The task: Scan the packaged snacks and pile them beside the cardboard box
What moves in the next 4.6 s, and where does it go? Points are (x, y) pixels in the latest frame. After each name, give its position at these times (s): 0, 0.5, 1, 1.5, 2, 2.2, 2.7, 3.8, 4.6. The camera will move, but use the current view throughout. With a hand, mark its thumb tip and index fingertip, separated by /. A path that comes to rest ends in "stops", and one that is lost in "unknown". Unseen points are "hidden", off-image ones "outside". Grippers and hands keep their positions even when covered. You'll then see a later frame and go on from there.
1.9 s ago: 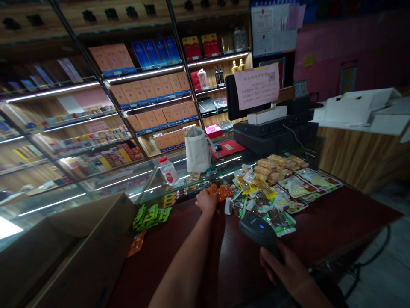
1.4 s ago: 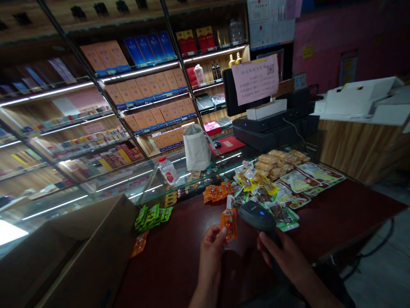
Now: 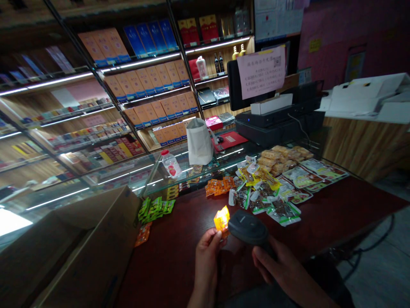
dark gray barcode scanner: (250, 230) (250, 232) (252, 238) (250, 237) (251, 237) (251, 237) (255, 233) (264, 223) (227, 196)
small orange snack packet: (222, 219) (222, 221) (194, 225) (146, 234) (145, 235) (146, 235) (150, 233) stops
small orange snack packet: hidden hidden hidden hidden hidden hidden (210, 190) (212, 198) (207, 200)
left hand: (222, 232)/(222, 231) (221, 235)/(221, 235) (192, 232)/(189, 232) (143, 241)/(140, 240) (138, 245)/(133, 248) (136, 248)/(131, 251) (203, 208)/(200, 206) (211, 198)/(208, 202) (208, 204)/(205, 206)
right hand: (252, 244)/(256, 258) (252, 245)/(256, 261) (254, 255)/(259, 269) (252, 256)/(257, 272) (252, 256)/(258, 272) (253, 255)/(259, 272) (256, 248)/(259, 262) (266, 235)/(266, 249) (231, 208)/(232, 216)

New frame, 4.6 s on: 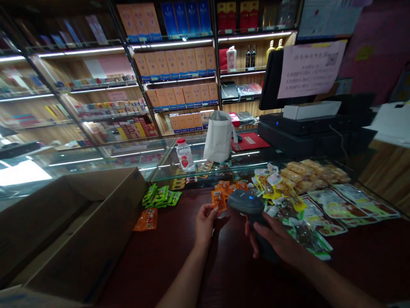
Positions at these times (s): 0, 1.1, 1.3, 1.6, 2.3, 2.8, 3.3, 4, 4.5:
dark gray barcode scanner: (248, 206) (251, 212) (251, 211) (252, 211) (252, 213) (251, 211) (265, 200) (269, 196) (263, 200)
small orange snack packet: (218, 202) (220, 201) (219, 202) (183, 203) (143, 222) (139, 225) (144, 221) stops
small orange snack packet: hidden hidden hidden hidden hidden hidden (223, 191) (226, 190) (220, 200)
left hand: (218, 207)/(214, 207) (220, 209)/(217, 210) (221, 208)/(216, 210) (184, 210)/(179, 212) (137, 227)/(134, 231) (131, 235)/(129, 236) (209, 203)/(209, 201) (218, 188)/(218, 191) (218, 208)/(212, 207)
right hand: (252, 223)/(249, 232) (254, 224)/(252, 233) (256, 222)/(250, 225) (257, 224)/(252, 226) (257, 225)/(251, 225) (256, 221)/(252, 226) (269, 212)/(260, 213) (275, 208)/(264, 213) (267, 208)/(260, 212)

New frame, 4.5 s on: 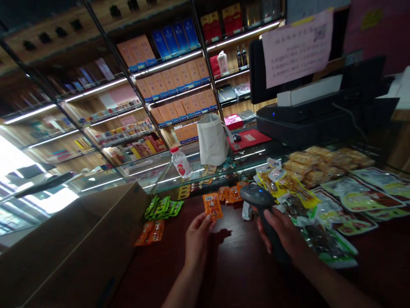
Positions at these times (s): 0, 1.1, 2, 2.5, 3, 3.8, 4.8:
dark gray barcode scanner: (259, 200) (244, 219) (243, 221) (245, 220) (251, 211) (266, 191) (259, 198)
small orange snack packet: (212, 206) (210, 209) (208, 210) (155, 239) (155, 236) (156, 232) (156, 232)
small orange snack packet: hidden hidden hidden hidden hidden (243, 191) (228, 223)
left hand: (214, 215)/(209, 214) (212, 217)/(210, 218) (209, 218)/(206, 219) (159, 238)/(155, 240) unknown
right hand: (262, 210)/(258, 215) (250, 234)/(249, 245) (249, 235)/(245, 241) (251, 234)/(245, 234) (258, 222)/(248, 221) (274, 200)/(263, 203) (265, 209)/(256, 210)

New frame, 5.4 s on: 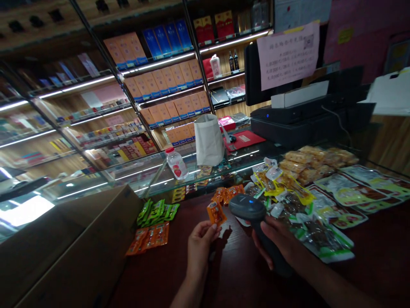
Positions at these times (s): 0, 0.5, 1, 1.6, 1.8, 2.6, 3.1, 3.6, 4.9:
dark gray barcode scanner: (249, 210) (246, 216) (247, 217) (250, 216) (249, 216) (255, 210) (265, 196) (264, 196) (247, 216)
small orange snack packet: (217, 213) (215, 212) (215, 215) (173, 222) (158, 236) (151, 238) (142, 239) stops
small orange snack packet: hidden hidden hidden hidden hidden (227, 201) (224, 198) (218, 203) (212, 212)
left hand: (218, 224)/(214, 225) (218, 225)/(216, 226) (216, 227)/(215, 228) (172, 233)/(167, 233) (150, 245)/(145, 244) (151, 232)/(147, 236) (221, 196)/(217, 194) (215, 205)/(207, 204) (213, 223)/(208, 226)
right hand: (257, 222)/(253, 232) (256, 228)/(252, 237) (258, 228)/(251, 235) (260, 227)/(255, 235) (261, 228)/(255, 236) (266, 220)/(255, 225) (274, 203)/(261, 208) (272, 203)/(260, 209) (258, 227)/(255, 237)

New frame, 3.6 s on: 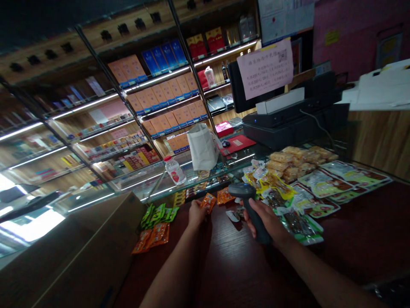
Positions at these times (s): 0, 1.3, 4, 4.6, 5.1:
dark gray barcode scanner: (243, 193) (231, 211) (244, 191) (235, 188) (233, 202)
small orange snack packet: (208, 203) (202, 210) (153, 233) stops
small orange snack packet: hidden (216, 195) hidden (210, 205) (200, 207)
left hand: (210, 206)/(203, 205) (206, 221)/(203, 224) unknown
right hand: (249, 199)/(242, 205) (237, 219)/(237, 229) (250, 196)/(244, 203) (240, 196)/(236, 203) (237, 213)/(239, 225)

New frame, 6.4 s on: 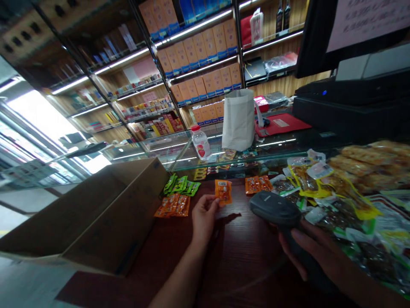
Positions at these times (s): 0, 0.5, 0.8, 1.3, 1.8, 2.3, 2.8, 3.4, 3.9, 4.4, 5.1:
dark gray barcode scanner: (277, 212) (277, 206) (276, 205) (298, 185) (301, 184) (291, 190) (278, 195) (275, 208) (274, 208) (276, 209) (276, 212)
small orange snack packet: (223, 192) (165, 204) stops
small orange snack packet: (252, 186) (252, 186) (252, 186) (252, 186) (250, 181) (239, 201) (231, 195) stops
left hand: (219, 199)/(216, 200) (156, 210)/(155, 207) (157, 211)/(155, 210) (218, 200)/(215, 195) (253, 186)/(244, 187) (236, 204)/(228, 206) (230, 203)/(224, 206) (230, 204)/(225, 206) (228, 204)/(226, 206) (226, 205)/(225, 206) (224, 203)/(223, 205)
right hand: (285, 229)/(282, 245) (286, 220)/(281, 233) (286, 219)/(280, 227) (310, 197)/(292, 203) (312, 192)/(298, 207) (302, 200)/(285, 205) (287, 207)/(278, 213) (284, 223)/(281, 238) (285, 224)/(280, 238) (289, 226)/(283, 236) (290, 231)/(283, 240)

